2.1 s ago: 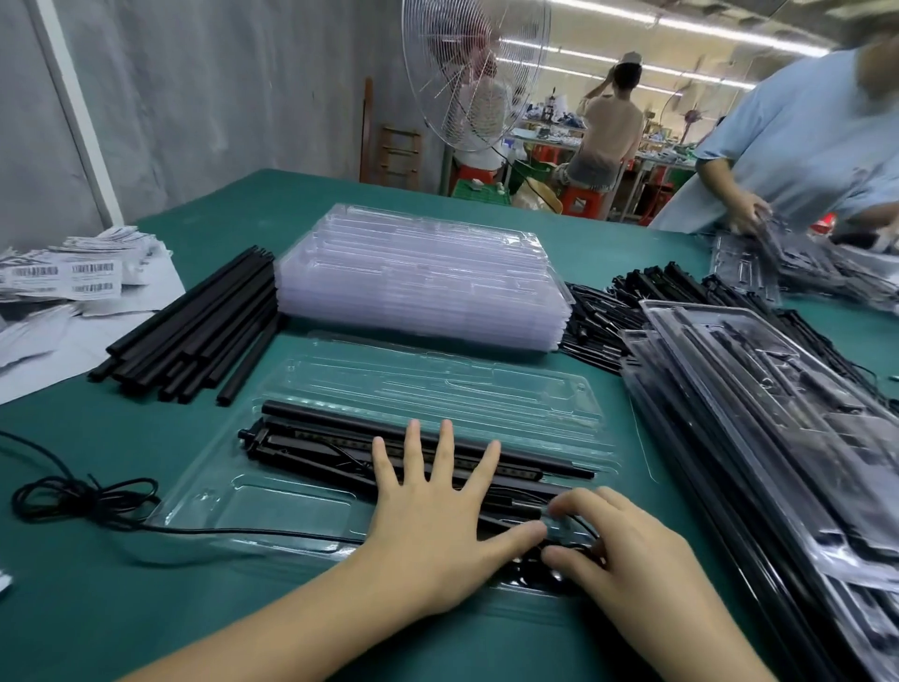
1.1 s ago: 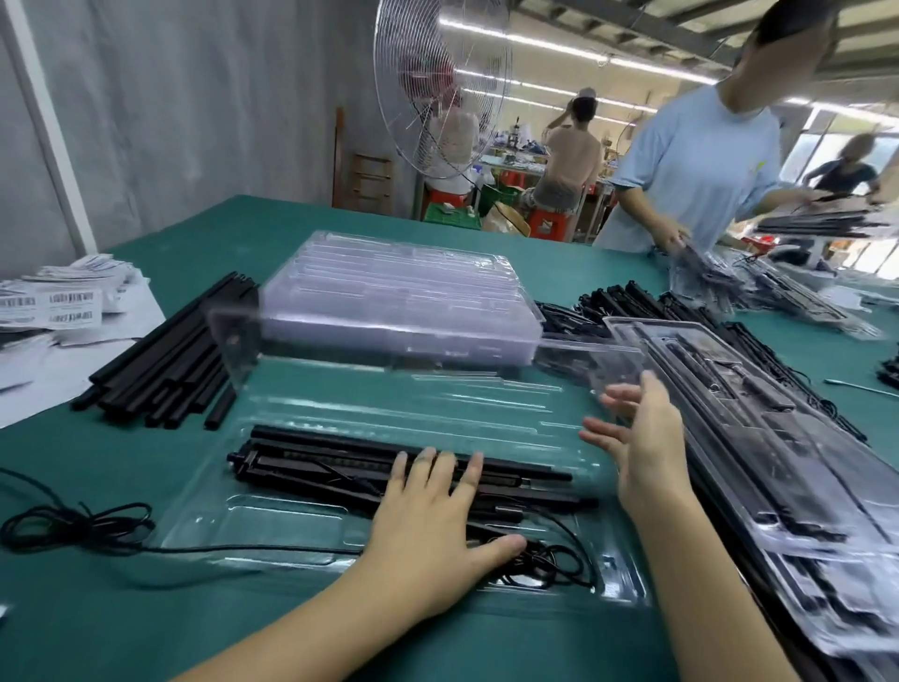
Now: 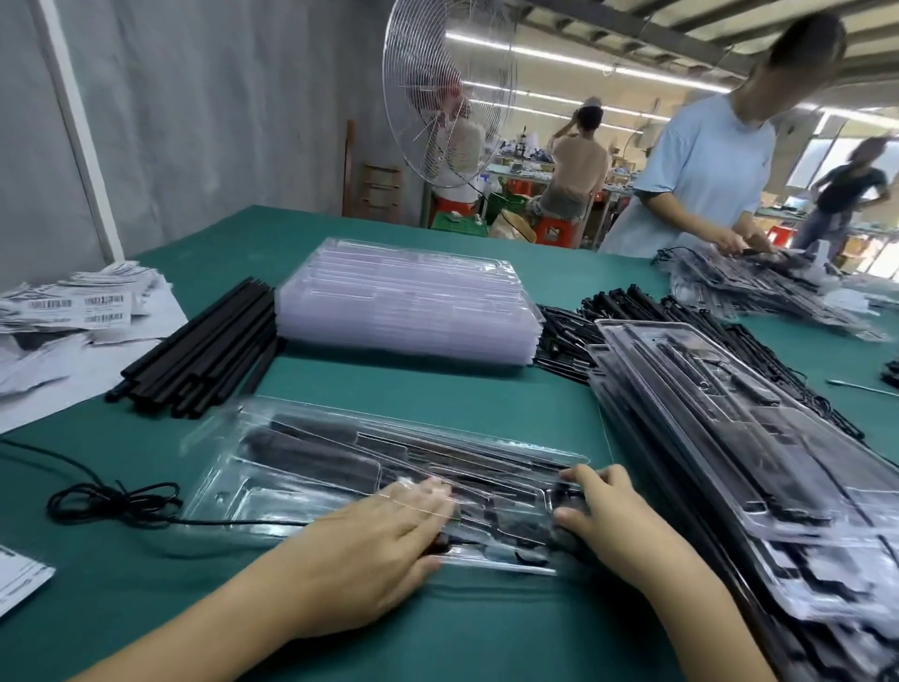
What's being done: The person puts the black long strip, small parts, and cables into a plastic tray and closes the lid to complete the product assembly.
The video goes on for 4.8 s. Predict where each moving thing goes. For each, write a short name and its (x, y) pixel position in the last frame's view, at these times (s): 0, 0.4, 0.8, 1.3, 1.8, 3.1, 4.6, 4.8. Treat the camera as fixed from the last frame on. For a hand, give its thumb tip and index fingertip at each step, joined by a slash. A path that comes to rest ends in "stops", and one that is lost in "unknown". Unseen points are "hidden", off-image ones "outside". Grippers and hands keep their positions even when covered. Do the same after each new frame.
clear plastic clamshell tray with black strips and cable: (398, 485) (389, 490) (398, 493) (380, 482) (380, 488) (404, 469) (403, 404) (407, 404)
left hand: (441, 525)/(446, 519) (443, 504)/(464, 431) (423, 518)/(426, 447) (392, 501)/(401, 433) (375, 509)/(391, 438) (281, 528)/(325, 453) (313, 453)/(319, 402) (316, 457)/(323, 402)
right hand: (549, 502)/(557, 470) (587, 522)/(563, 452) (577, 497)/(609, 509) (561, 527)/(563, 505) (551, 542)/(561, 524) (575, 492)/(608, 540) (419, 451)/(424, 404) (417, 431)/(432, 416)

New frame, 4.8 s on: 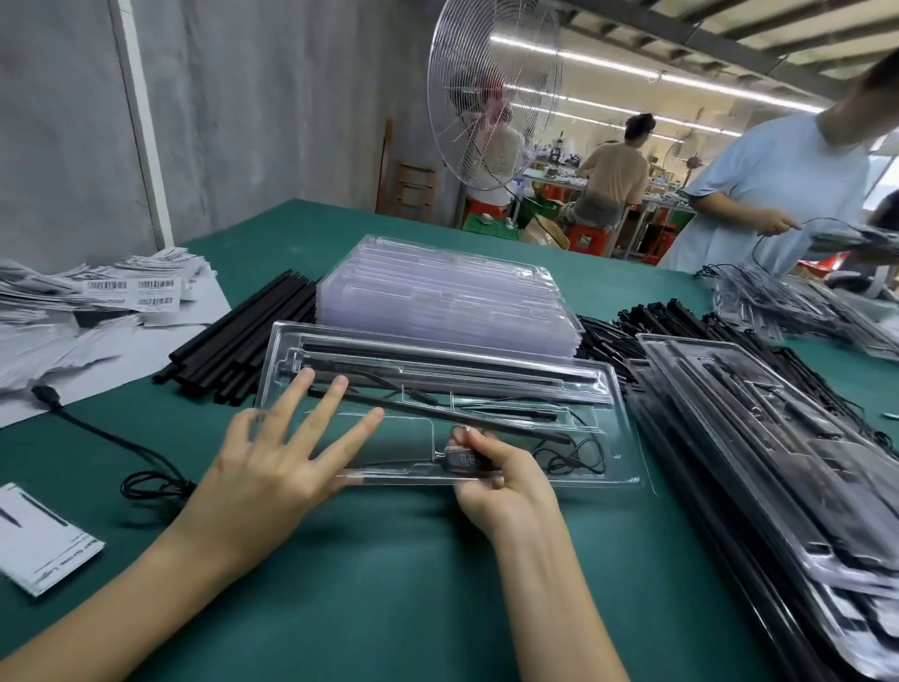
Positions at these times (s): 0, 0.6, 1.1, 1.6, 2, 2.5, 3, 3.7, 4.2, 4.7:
clear plastic clamshell tray with black strips and cable: (447, 408) (439, 413) (467, 413) (466, 416) (468, 409) (474, 410) (474, 421) (480, 423) (454, 415) (436, 408)
left hand: (355, 455)/(365, 400) (458, 492)/(471, 516) (468, 419)/(465, 425) (473, 432)/(459, 427) (471, 430)/(458, 423) (468, 423)/(459, 419) (461, 412)/(460, 425) (460, 429)/(465, 437) (445, 424)/(449, 425) (430, 426)/(430, 422)
right hand: (454, 436)/(471, 422) (460, 427)/(479, 437) (456, 418)/(460, 421) (457, 430)/(469, 429) (458, 428)/(473, 423) (467, 420)/(477, 428) (469, 418)/(472, 426) (455, 438)/(462, 437) (481, 423)/(473, 435) (519, 464)/(518, 458)

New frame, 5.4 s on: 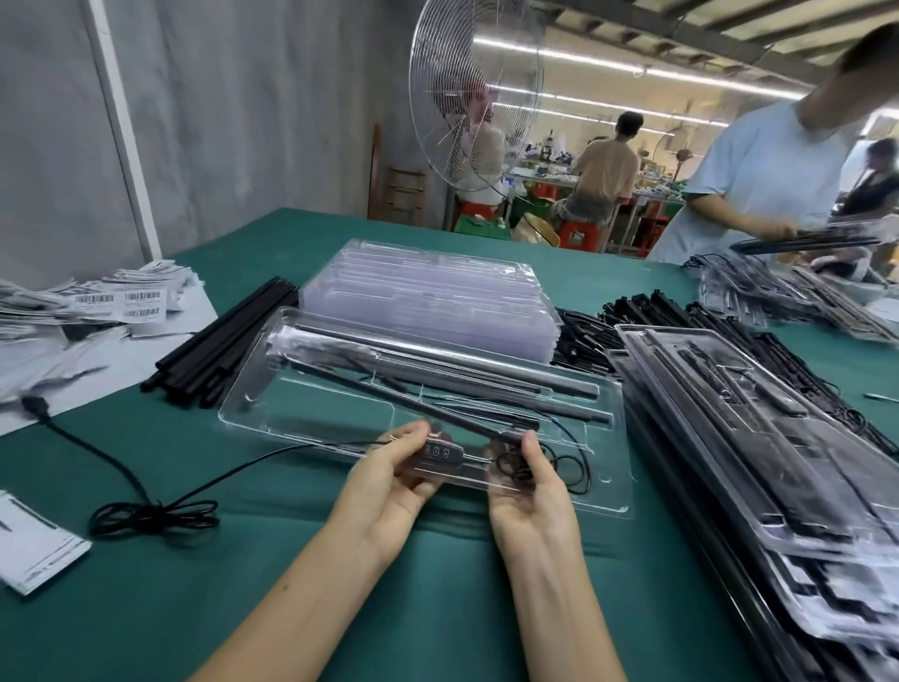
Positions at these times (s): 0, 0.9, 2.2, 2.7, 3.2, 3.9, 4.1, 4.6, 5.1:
clear plastic clamshell tray with black strips and cable: (433, 408) (418, 397) (422, 406) (432, 421) (437, 417) (428, 409) (427, 420) (407, 431) (399, 436)
left hand: (434, 431)/(432, 426) (411, 415)/(416, 409) (417, 420)/(406, 417) (407, 414)/(410, 424) (403, 412)/(410, 423) (391, 406)/(399, 412) (386, 413)/(400, 424) (403, 450)/(425, 471) (435, 452)/(442, 441)
right hand: (512, 432)/(519, 431) (493, 426)/(502, 418) (499, 434)/(504, 430) (569, 432)/(539, 418) (557, 432)/(541, 425) (539, 448)/(541, 445) (531, 448)/(533, 451) (563, 477)/(587, 430) (516, 466)/(516, 443)

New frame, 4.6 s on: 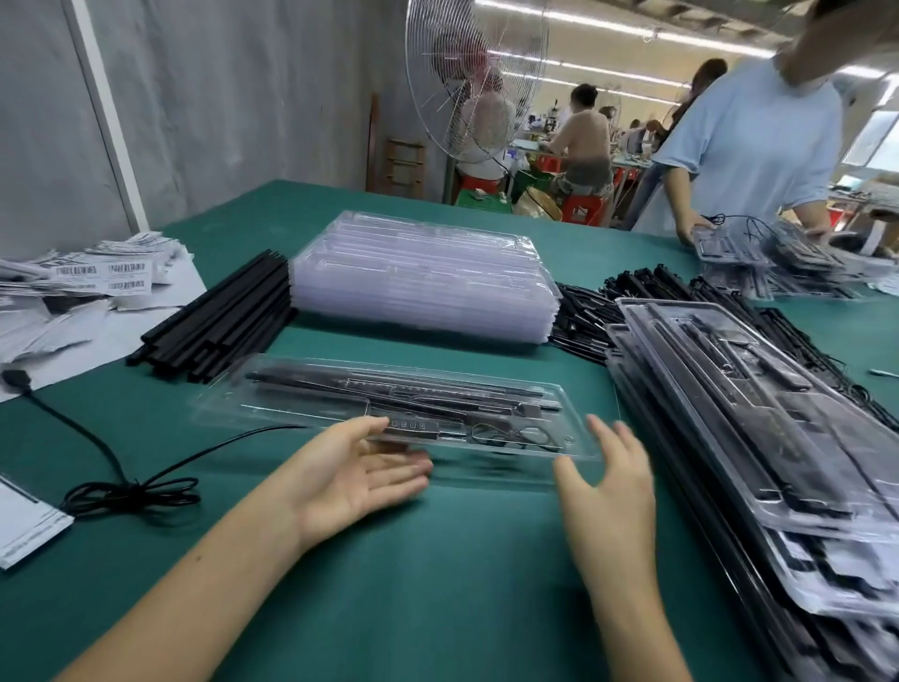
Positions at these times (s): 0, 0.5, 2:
clear plastic clamshell tray with black strips and cable: (400, 405) (393, 411) (424, 407)
left hand: (396, 425)/(419, 446) (428, 427)/(437, 416) (287, 362)/(263, 389)
right hand: (559, 452)/(586, 405) (512, 441)/(513, 418) (558, 406)/(585, 396)

